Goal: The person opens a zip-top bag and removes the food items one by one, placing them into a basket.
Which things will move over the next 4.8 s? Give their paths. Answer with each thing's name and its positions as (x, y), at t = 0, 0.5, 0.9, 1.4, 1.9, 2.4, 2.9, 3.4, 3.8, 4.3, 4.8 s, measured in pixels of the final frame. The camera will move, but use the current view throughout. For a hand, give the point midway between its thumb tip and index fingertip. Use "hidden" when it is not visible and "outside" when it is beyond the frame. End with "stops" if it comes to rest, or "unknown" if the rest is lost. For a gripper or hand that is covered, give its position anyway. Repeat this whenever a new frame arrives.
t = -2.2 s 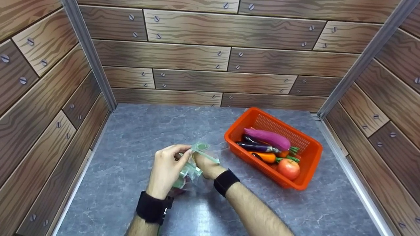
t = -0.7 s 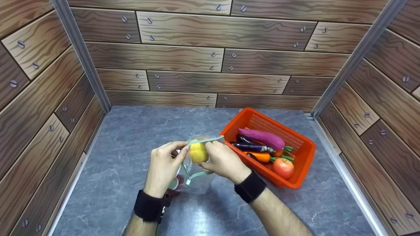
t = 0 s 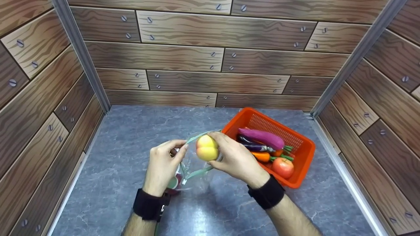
yellow peach: (207, 148) (218, 139) (233, 132) (250, 131) (262, 137) (267, 143) (266, 151) (265, 156) stops
right hand: (215, 151) (227, 142) (240, 135) (257, 135) (267, 139) (272, 145) (270, 153) (272, 157) (269, 150) (255, 143) (237, 145)

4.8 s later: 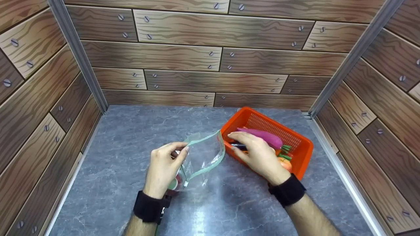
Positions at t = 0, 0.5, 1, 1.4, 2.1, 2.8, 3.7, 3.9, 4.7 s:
clear zip-top bag with green print: (198, 161) (196, 161) (196, 161) (196, 163) (199, 171) (200, 177) (205, 187) stops
red bell pepper: (177, 182) (177, 182) (177, 182) hidden hidden hidden hidden hidden (193, 183)
left hand: (195, 149) (195, 148) (195, 148) (191, 148) (180, 163) (180, 175) (186, 180) stops
right hand: (235, 144) (221, 149) (212, 157) (208, 163) (207, 175) (198, 179) (189, 190) stops

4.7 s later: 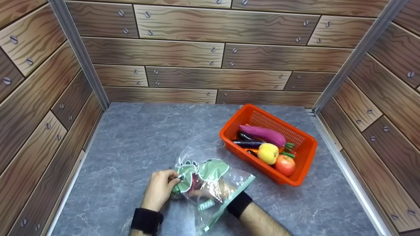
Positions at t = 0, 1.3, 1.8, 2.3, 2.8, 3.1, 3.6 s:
clear zip-top bag with green print: (209, 184) (198, 173) (192, 163) (181, 153) (166, 148) (163, 140) hidden
red bell pepper: (196, 182) (205, 170) (210, 165) (226, 151) (246, 133) (248, 130) hidden
left hand: (188, 181) (174, 168) (168, 159) (156, 153) (144, 148) (142, 142) unknown
right hand: (193, 188) (210, 168) (216, 164) (233, 154) (250, 138) (253, 132) unknown

